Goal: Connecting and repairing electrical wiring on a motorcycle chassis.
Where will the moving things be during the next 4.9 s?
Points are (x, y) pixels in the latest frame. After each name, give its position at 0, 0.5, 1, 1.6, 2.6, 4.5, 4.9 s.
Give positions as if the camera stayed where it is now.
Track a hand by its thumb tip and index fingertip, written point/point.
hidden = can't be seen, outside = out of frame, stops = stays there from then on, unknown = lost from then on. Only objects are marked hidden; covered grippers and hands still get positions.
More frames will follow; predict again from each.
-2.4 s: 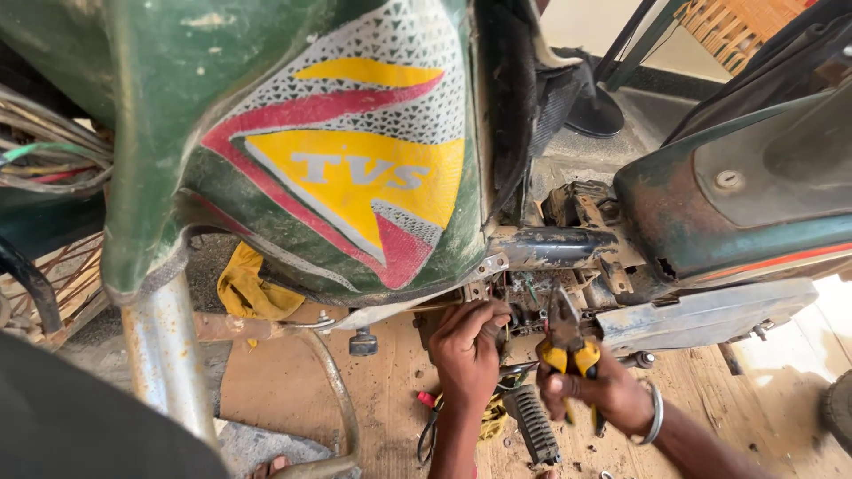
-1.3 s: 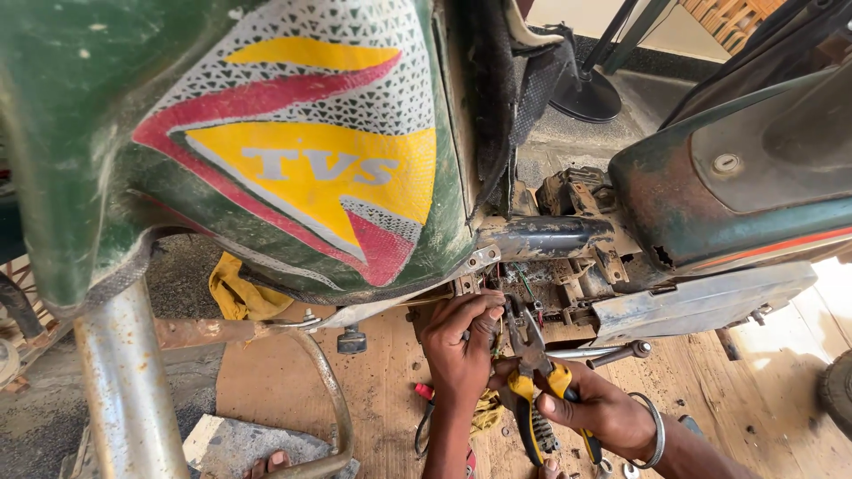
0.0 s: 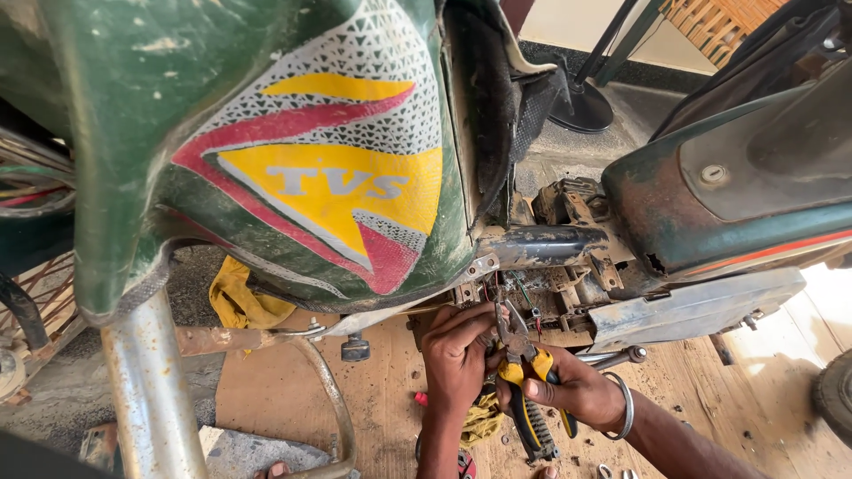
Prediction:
yellow and black handled pliers: (522, 359) (513, 355) (525, 360) (516, 360) (535, 409) hidden hidden
thin red wire with stripped end: (487, 293) (488, 291) (487, 295) (486, 294) (487, 296) (460, 318) (463, 315)
left hand: (485, 325)/(498, 310) (486, 324)/(495, 309) (491, 325)/(503, 319) (485, 322)/(497, 310) (504, 325)/(503, 315) (435, 347)/(439, 340) (445, 347)/(446, 345)
right hand: (525, 386)/(494, 366) (526, 392)/(501, 377) (518, 411)/(506, 411) (507, 401)/(511, 412) (527, 451)/(509, 425) outside/(557, 468) (548, 473)/(556, 458)

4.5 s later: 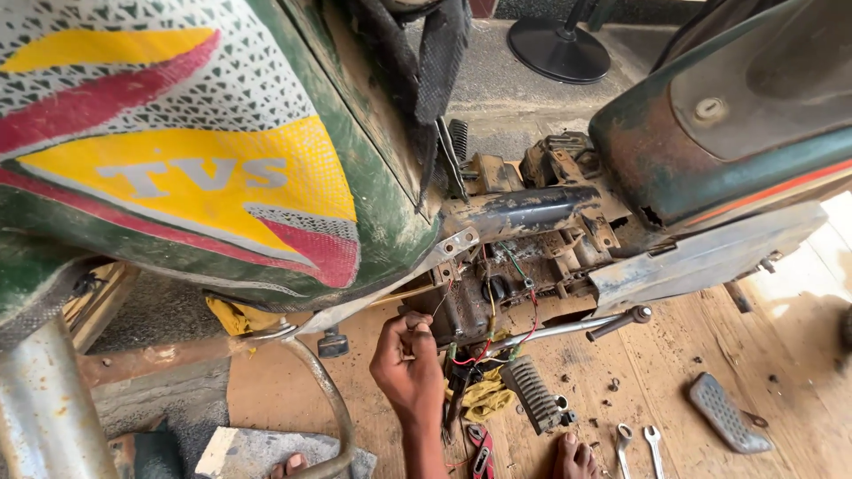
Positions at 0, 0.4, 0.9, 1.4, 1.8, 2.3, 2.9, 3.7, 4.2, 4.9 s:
thin red wire with stripped end: (443, 295) (446, 292) (442, 284) (437, 288) (443, 291) (443, 295) (444, 297) (453, 294) (450, 294) (467, 270)
left hand: (420, 328)/(424, 320) (431, 327)/(432, 325) (427, 324)/(427, 322) (423, 328)/(426, 329) (429, 330)/(428, 332) (427, 325)/(427, 325) (424, 330)/(428, 328) (435, 331)/(439, 329) (433, 332)/(440, 333) (437, 309)/(441, 315)
right hand: (562, 445)/(569, 433) (559, 439)/(567, 424) outside/(483, 473) (457, 470)/(489, 430) (463, 454)/(477, 448) (469, 463)/(453, 465) (513, 459)/(511, 452) (512, 452)/(505, 445) (506, 449)/(509, 445) (515, 444)/(517, 447)

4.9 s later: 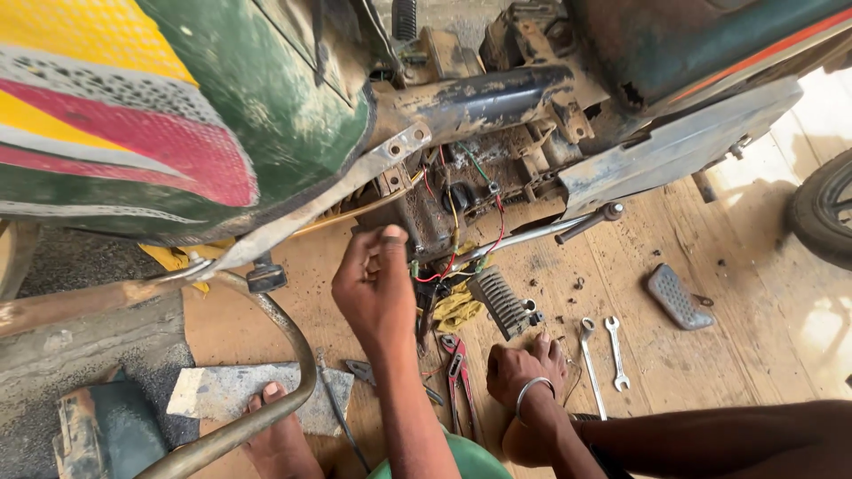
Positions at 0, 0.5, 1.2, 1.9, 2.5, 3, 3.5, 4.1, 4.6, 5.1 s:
thin red wire with stripped end: (426, 184) (435, 181) (462, 173) (446, 173) (439, 173) (434, 175) (432, 179) (431, 179) stops
small metal wire connector: hidden hidden hidden (501, 210) (498, 215) (493, 215) (491, 219) (490, 212) (486, 208) (481, 213)
left hand: (393, 232)/(400, 240) (442, 219)/(456, 193) (476, 202)/(483, 187) (490, 219)/(487, 206) (488, 213)/(487, 204) (480, 213)/(481, 205) (478, 215)/(479, 206) (477, 215)/(480, 206) (474, 219)/(478, 210) (474, 220)/(474, 215)
right hand: (495, 367)/(497, 369) (588, 418)/(570, 419) (537, 202)/(528, 190) (517, 215)/(516, 211) (513, 217)/(506, 214) (504, 221)/(501, 215) (501, 223)/(499, 216) (502, 219)/(502, 210) (504, 221)/(497, 204) (511, 224)/(489, 202)

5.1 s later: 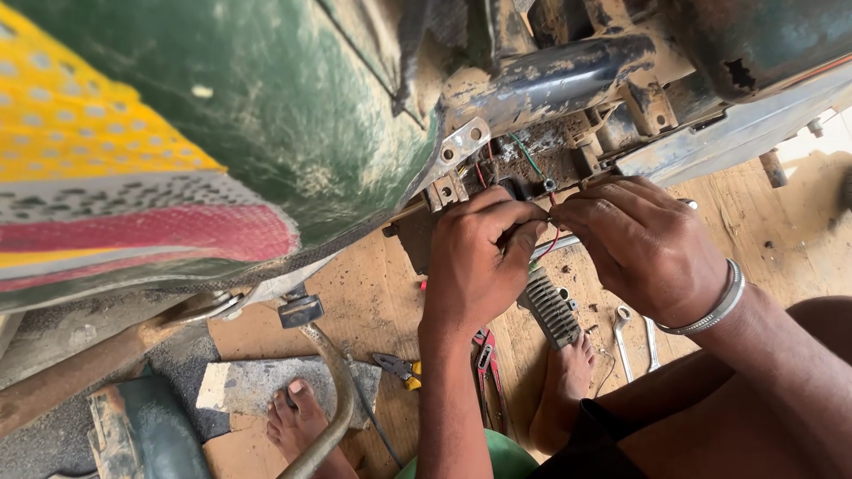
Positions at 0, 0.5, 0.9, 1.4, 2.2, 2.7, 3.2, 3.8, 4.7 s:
left hand: (538, 224)/(537, 218) (540, 227)/(539, 222) (540, 225)/(539, 217) (546, 223)/(546, 201) (530, 221)/(544, 183) (533, 216)/(542, 181) (534, 214)/(537, 183) (531, 217)/(533, 187) (526, 213)/(526, 184)
right hand: (584, 232)/(562, 207) (590, 239)/(557, 213) (590, 231)/(556, 207) (580, 221)/(566, 204) (578, 217)/(569, 202) (566, 214)/(573, 197) (564, 209)/(566, 196) (561, 206)/(563, 196) (548, 210)/(559, 195)

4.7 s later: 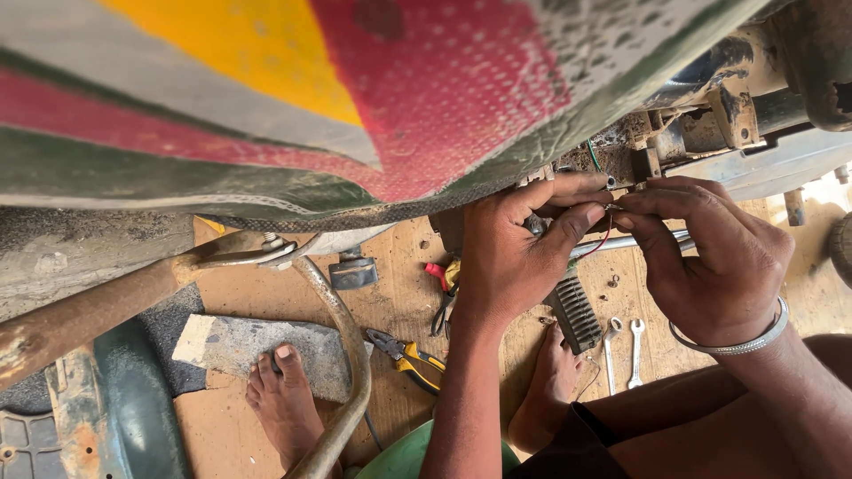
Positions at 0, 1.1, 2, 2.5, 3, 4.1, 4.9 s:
thin red wire with stripped end: hidden hidden hidden (549, 158) (548, 183) (542, 169) (560, 203)
small metal wire connector: (612, 206) (607, 208) (623, 209) (629, 205) (635, 211) (618, 227) (616, 212)
left hand: (596, 210)/(601, 180) (592, 221)/(597, 169) (592, 208)/(592, 190) (600, 217)/(598, 202) (546, 238)/(545, 236) (510, 216)/(510, 196) (558, 211)/(559, 185)
right hand: (621, 210)/(641, 197) (623, 209)/(635, 197) (645, 199)/(653, 198) (652, 205)/(663, 197) (653, 209)/(663, 203) (632, 232)/(642, 218) (633, 217)/(642, 204)

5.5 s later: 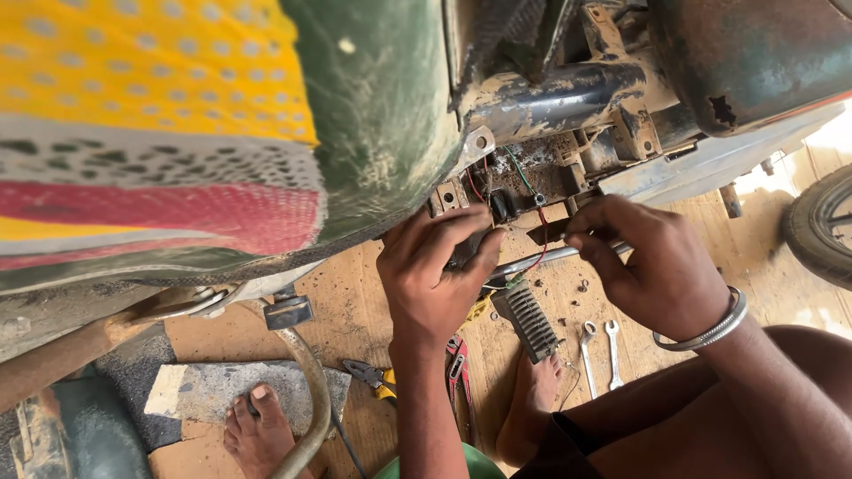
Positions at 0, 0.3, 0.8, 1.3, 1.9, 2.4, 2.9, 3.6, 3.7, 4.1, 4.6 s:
small metal wire connector: (563, 236) hidden hidden hidden hidden (565, 293) (561, 292) (564, 286) (565, 286) (567, 288) (569, 292)
left hand: (498, 232)/(483, 217) (517, 283)/(504, 270) (533, 288)/(522, 272) (537, 289)/(525, 278) (557, 303)/(551, 285) (560, 298)/(550, 296) (546, 285)/(551, 303) (537, 292)/(547, 301) (537, 290)/(547, 302) (551, 302)/(549, 296) (551, 306)/(553, 294)
right hand: (575, 240)/(577, 231) (598, 269)/(586, 260) (570, 276)/(543, 260) (572, 280)/(541, 271) (574, 283)/(572, 275) (608, 287)/(585, 282) (603, 285)/(588, 285) (586, 291)/(588, 284) (587, 291)/(587, 283) (590, 293)/(591, 280) (596, 297)/(591, 286)

